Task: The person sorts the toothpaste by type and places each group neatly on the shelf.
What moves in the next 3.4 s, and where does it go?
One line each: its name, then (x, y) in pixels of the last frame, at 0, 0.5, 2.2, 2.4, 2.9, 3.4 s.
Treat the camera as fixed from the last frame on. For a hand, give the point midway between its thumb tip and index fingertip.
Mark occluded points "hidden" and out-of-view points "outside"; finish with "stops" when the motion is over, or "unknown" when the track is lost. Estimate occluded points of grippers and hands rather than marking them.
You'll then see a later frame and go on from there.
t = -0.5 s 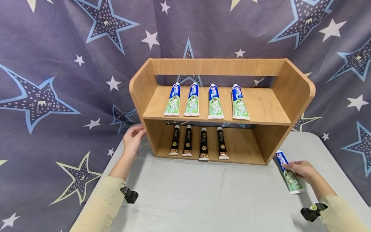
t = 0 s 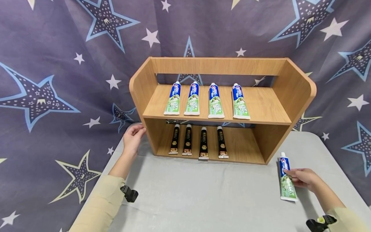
blue and green Crest toothpaste tube: (286, 178) (275, 180) hidden (279, 143) (271, 117) (262, 103)
right hand: (281, 171) (272, 175) unknown

